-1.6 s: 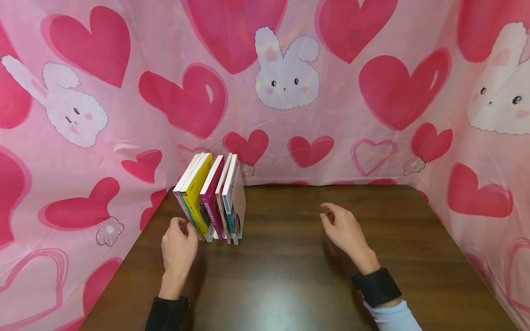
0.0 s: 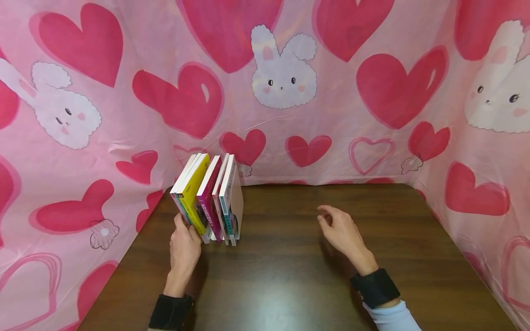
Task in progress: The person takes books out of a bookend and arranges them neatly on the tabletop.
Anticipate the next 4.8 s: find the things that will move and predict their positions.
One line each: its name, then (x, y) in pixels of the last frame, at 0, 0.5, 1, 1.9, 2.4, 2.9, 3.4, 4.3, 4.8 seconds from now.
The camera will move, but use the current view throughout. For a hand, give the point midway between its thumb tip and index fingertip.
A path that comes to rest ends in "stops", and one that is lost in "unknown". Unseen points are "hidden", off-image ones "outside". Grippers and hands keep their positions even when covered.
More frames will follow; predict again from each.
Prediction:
pink illustrated storybook: (183, 190) (183, 191) (180, 194) (179, 197) (179, 201) (178, 202) (177, 202) (179, 208) (178, 212)
left hand: (185, 219) (186, 221) (185, 225) (182, 222) (179, 227) (183, 221) (182, 221) (184, 225) (182, 230)

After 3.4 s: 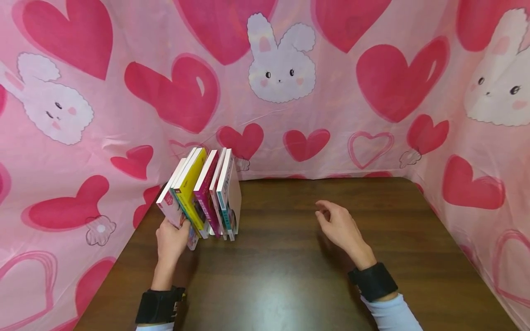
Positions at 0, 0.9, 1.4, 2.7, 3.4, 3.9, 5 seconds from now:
pink illustrated storybook: (174, 199) (176, 204) (175, 208) (172, 218) (170, 223) (169, 227) (166, 238)
left hand: (179, 217) (181, 222) (179, 226) (173, 234) (169, 240) (167, 247) (163, 260)

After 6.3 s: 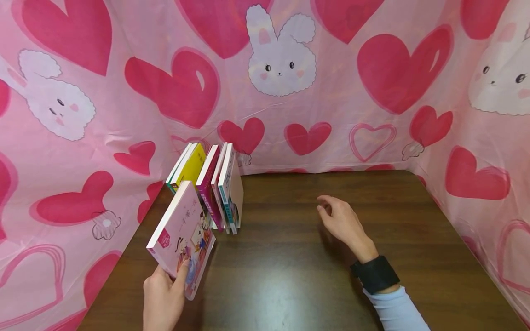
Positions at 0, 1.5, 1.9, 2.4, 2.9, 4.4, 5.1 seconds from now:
pink illustrated storybook: (183, 237) (207, 236) (216, 233) (225, 228) (234, 223) (250, 219) (257, 215)
left hand: (181, 260) (204, 259) (209, 253) (216, 245) (223, 236) (238, 224) (241, 221)
right hand: (318, 205) (318, 205) (316, 206) (312, 208) (305, 209) (278, 207) (283, 205)

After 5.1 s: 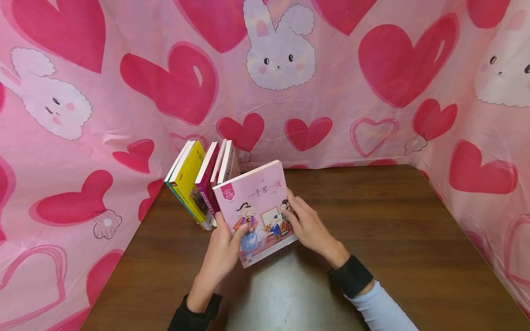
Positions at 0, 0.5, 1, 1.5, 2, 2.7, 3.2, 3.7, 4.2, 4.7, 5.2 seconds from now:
pink illustrated storybook: (257, 213) (259, 213) (265, 209) (267, 208) (272, 206) (280, 205) (282, 205) (288, 204) (295, 208) (299, 209) (301, 212)
left hand: (242, 219) (241, 215) (242, 207) (241, 204) (247, 204) (252, 202) (256, 201) (261, 201) (269, 202) (275, 204) (279, 207)
right hand: (284, 203) (286, 202) (291, 201) (293, 199) (297, 199) (302, 199) (305, 199) (310, 200) (314, 203) (319, 206) (321, 210)

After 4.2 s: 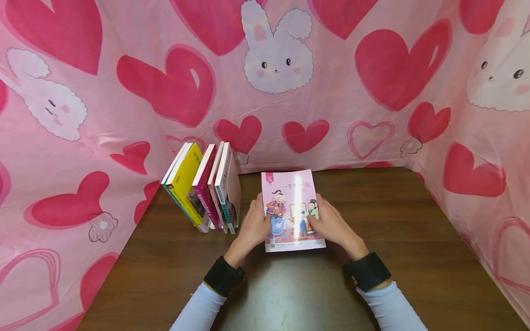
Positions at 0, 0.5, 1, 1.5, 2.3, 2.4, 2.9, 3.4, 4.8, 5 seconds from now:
pink illustrated storybook: (292, 210) (296, 211) (298, 214) stops
left hand: (267, 204) (273, 206) (276, 210) (278, 212) (280, 216) (280, 216) (281, 218) (280, 218) (277, 226) (274, 226)
right hand: (312, 205) (316, 208) (319, 212) (319, 215) (318, 218) (318, 219) (317, 221) (318, 221) stops

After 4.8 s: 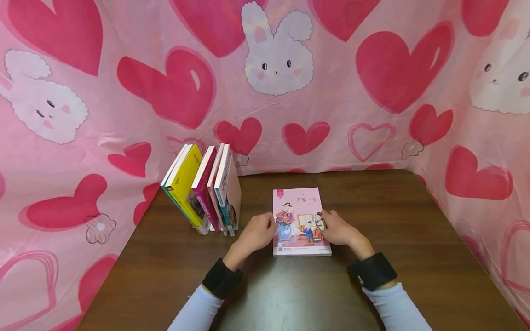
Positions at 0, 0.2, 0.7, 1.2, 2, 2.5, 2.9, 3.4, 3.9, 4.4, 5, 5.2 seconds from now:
left hand: (277, 229) (274, 228) (263, 228) (247, 228) (199, 218) (172, 206) (179, 208) (181, 206) (180, 209) (180, 211) stops

